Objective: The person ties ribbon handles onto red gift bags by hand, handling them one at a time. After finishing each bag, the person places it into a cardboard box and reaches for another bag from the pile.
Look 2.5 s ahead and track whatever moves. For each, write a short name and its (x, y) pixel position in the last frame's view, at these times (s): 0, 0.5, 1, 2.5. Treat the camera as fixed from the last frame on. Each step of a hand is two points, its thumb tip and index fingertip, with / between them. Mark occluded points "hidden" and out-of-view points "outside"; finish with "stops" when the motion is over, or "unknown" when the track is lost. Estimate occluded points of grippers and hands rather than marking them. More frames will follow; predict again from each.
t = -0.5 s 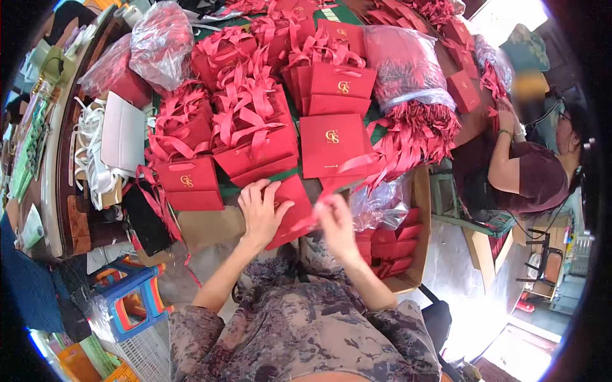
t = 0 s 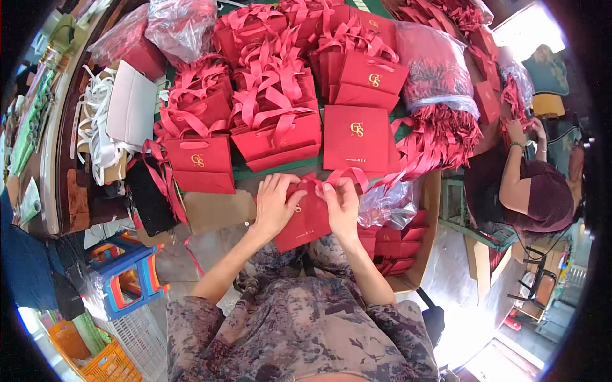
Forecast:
red ribbon handle: (338, 178) (319, 197) (320, 210) hidden
left hand: (302, 195)/(295, 182) (301, 191)/(298, 188) (297, 200)/(296, 186) (311, 221)/(309, 216)
right hand: (327, 185)/(329, 185) (318, 201)/(320, 193) (311, 207)/(316, 205) (319, 214)/(321, 211)

